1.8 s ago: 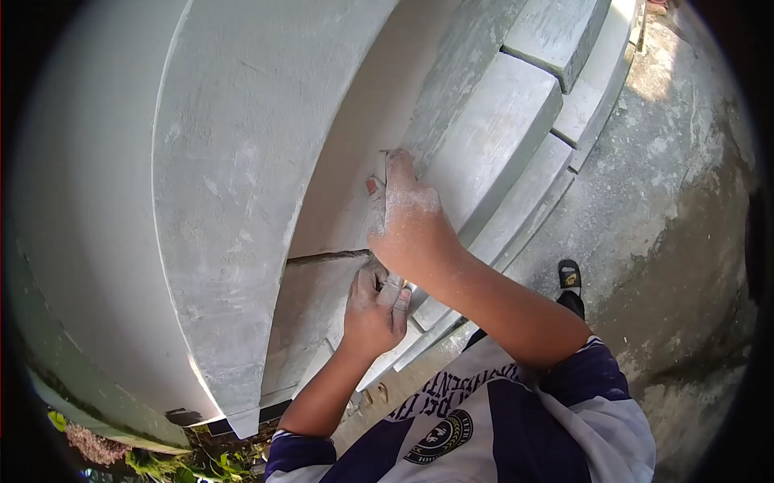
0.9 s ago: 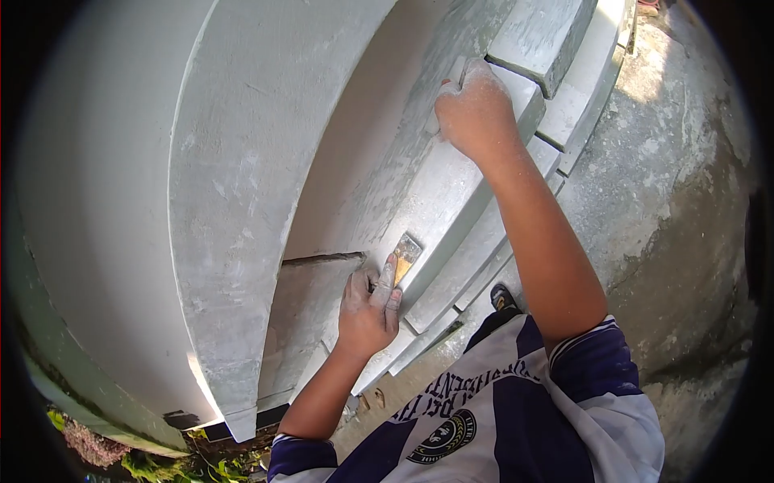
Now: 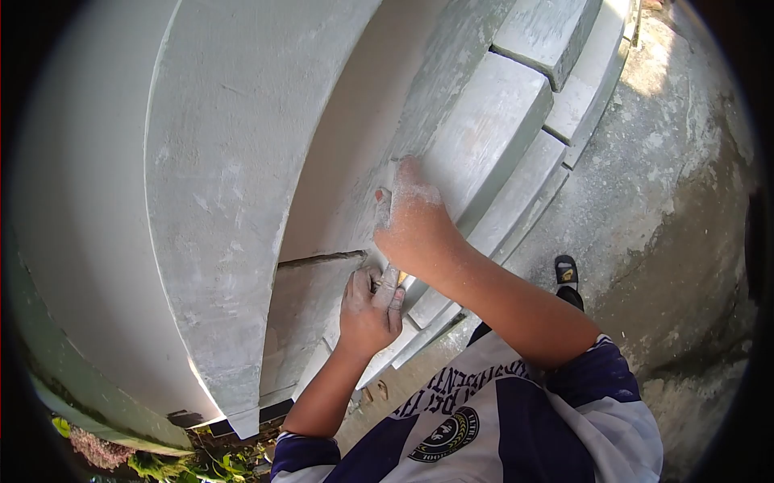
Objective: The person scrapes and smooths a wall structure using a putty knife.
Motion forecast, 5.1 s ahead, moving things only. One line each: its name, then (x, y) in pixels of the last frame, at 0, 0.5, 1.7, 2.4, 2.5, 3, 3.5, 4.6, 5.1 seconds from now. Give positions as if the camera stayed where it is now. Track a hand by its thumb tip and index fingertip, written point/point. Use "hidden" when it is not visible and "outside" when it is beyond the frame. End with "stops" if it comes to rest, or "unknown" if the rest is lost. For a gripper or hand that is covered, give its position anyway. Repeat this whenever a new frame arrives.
putty knife with rusty blade and black handle: (398, 279) (388, 283) (386, 293) (391, 286) (390, 287) (387, 292) (393, 283) stops
rolled white sandpaper: (388, 187) (373, 199) (359, 234) (354, 213) (342, 241) (375, 227) (410, 163) (474, 54) (452, 39)
left hand: (395, 293)/(395, 259) (398, 293)/(397, 257) (386, 307)/(384, 282) (386, 305)/(384, 295) stops
right hand: (388, 202)/(398, 175) (374, 213)/(384, 193) (363, 228)/(375, 227) (353, 215)/(367, 212) (344, 243)/(357, 239) (375, 235)/(391, 218) (399, 174)/(420, 167) (468, 46)/(484, 55) (448, 45)/(461, 28)

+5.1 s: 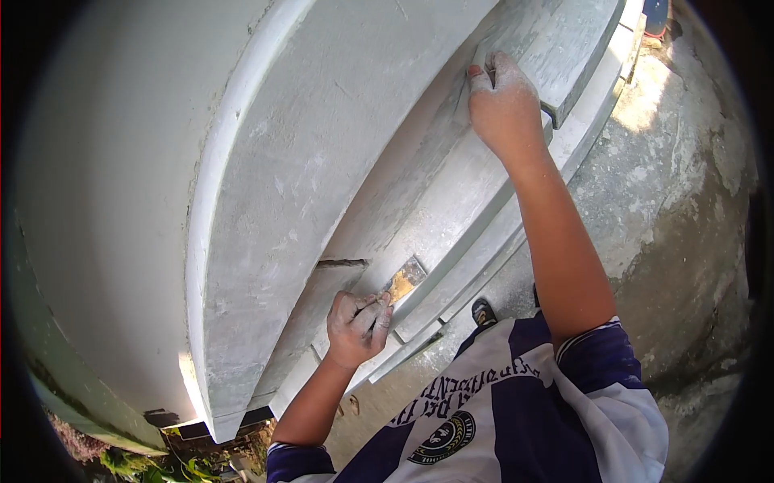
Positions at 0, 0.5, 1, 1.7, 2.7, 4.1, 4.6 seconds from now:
rolled white sandpaper: (476, 75) (401, 176) (408, 169) (383, 205) (491, 84) (427, 139) (471, 115)
right hand: (473, 81)/(485, 66) (406, 192)/(414, 166) (404, 190)/(412, 160) (389, 214)/(397, 190) (490, 82)/(500, 86) (418, 159)/(435, 134) (453, 128)/(470, 116)

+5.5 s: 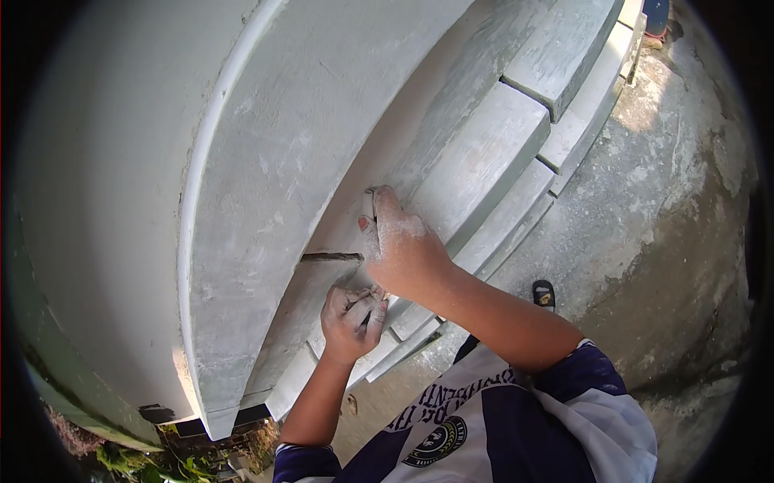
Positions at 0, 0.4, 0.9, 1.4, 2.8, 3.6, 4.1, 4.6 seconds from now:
putty knife with rusty blade and black handle: (380, 291) (386, 286) (386, 286) (384, 287) (348, 367) (362, 389) (432, 329) (499, 202)
rolled white sandpaper: (368, 215) (405, 150) (430, 136) (404, 243) (357, 387) (367, 392) (419, 345) (505, 241)
left hand: (381, 304)/(381, 294) (381, 304)/(380, 292) (380, 303)/(380, 291) (380, 304)/(377, 294) (368, 400)/(347, 368) (367, 399)/(372, 376) (423, 356)/(430, 331) (515, 244)/(505, 219)
right hand: (372, 228)/(380, 201) (394, 167)/(411, 148) (420, 152)/(436, 143) (400, 235)/(408, 232) (365, 394)/(356, 381) (370, 398)/(364, 384) (413, 342)/(416, 289) (498, 211)/(490, 147)

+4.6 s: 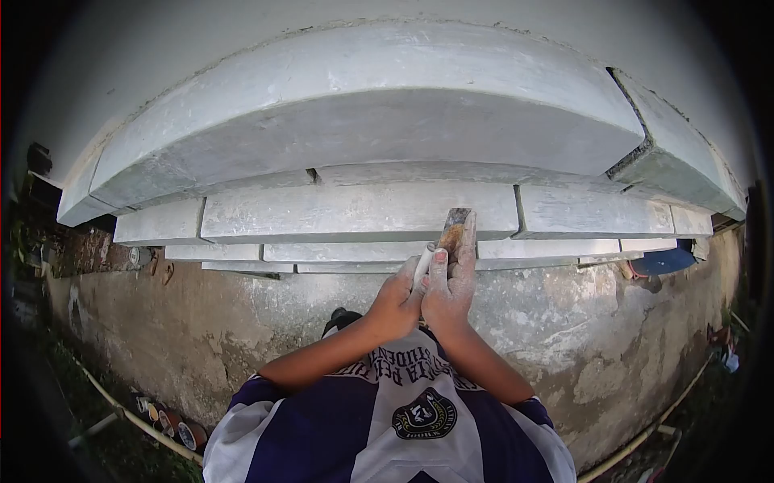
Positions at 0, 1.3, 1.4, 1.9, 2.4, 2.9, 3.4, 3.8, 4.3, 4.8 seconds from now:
putty knife with rusty blade and black handle: (445, 248) (477, 249) (493, 236) (495, 197) (502, 190) (498, 193) (503, 194) (511, 192) (495, 193) (500, 192)
rolled white sandpaper: (422, 269) (410, 252) (411, 251) (481, 127) (489, 93) (473, 66) (483, 76) (487, 79) (495, 169) (487, 149)
left hand: (427, 277)/(434, 258) (386, 269)/(402, 235) (385, 265)/(419, 228) (455, 142)/(521, 84) (497, 119)/(497, 51) (475, 96)/(482, 44) (493, 105)/(487, 48) (497, 110)/(488, 42) (489, 181)/(519, 120) (486, 159)/(504, 123)
right hand: (440, 251)/(473, 217) (495, 225)/(524, 216) (515, 211)/(540, 203) (518, 176)/(534, 168) (519, 174)/(540, 166) (514, 174)/(537, 167) (517, 176)/(541, 167) (518, 176)/(543, 170) (508, 176)/(534, 169) (516, 175)/(540, 168)

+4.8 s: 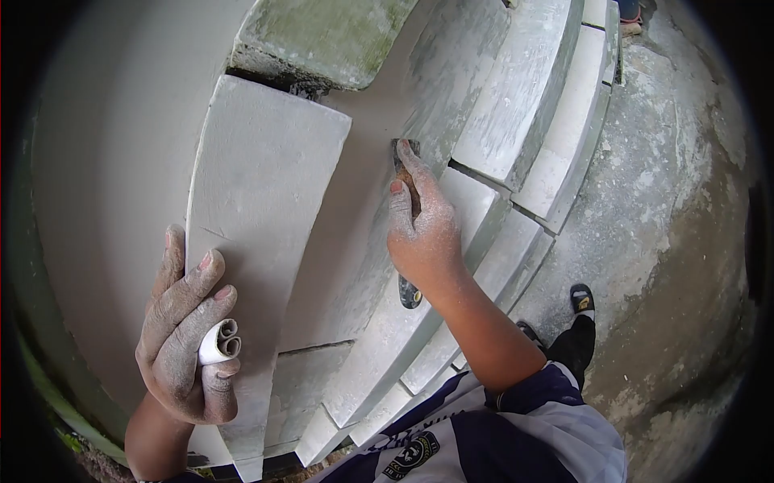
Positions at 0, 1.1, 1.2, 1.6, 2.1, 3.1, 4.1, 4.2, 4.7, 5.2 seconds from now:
putty knife with rusty blade and black handle: (410, 217) (412, 203) (414, 213) (414, 220) (421, 171) (429, 181) (424, 185) (423, 198) (427, 178) (432, 148)
rolled white sandpaper: (219, 343) (212, 349) (212, 350) (207, 353) stops
left hand: (223, 351)/(222, 295) (217, 369)/(225, 290) (219, 367)/(227, 287) (214, 357)/(221, 295) (214, 362)/(223, 295) (207, 368)/(220, 292) stops
right hand: (395, 188)/(405, 145) (400, 175)/(408, 141) (398, 180)/(405, 146) (399, 190)/(408, 154) (407, 139)/(412, 113) (411, 150)/(416, 124) (408, 158)/(411, 120) (402, 178)/(406, 140) (408, 151)/(410, 120) (411, 118)/(413, 92)

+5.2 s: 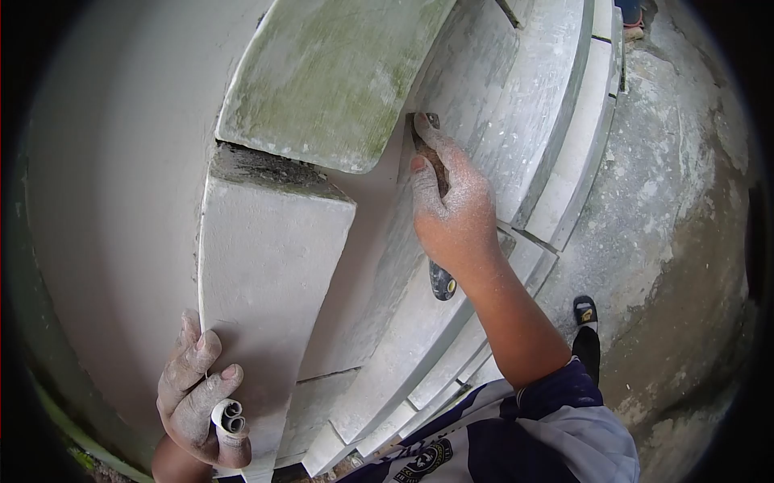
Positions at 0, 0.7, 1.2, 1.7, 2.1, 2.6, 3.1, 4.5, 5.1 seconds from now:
putty knife with rusty blade and black handle: (438, 199) (439, 188) (439, 211) (445, 187) (449, 162) (450, 168) (456, 158) (473, 158) (468, 149)
left hand: (231, 426)/(232, 367) (235, 410)/(234, 370) (234, 410)/(239, 378) (236, 414)/(233, 369) (236, 418)/(235, 371) (234, 408)/(236, 373) (234, 403)/(235, 369) (228, 401)/(234, 376) (225, 400)/(235, 375)
right hand: (416, 169)/(418, 136) (418, 150)/(421, 114) (421, 178)/(423, 139) (425, 155)/(424, 120) (426, 124)/(424, 92) (429, 136)/(428, 103) (433, 121)/(431, 91) (456, 135)/(465, 90) (444, 129)/(449, 96)

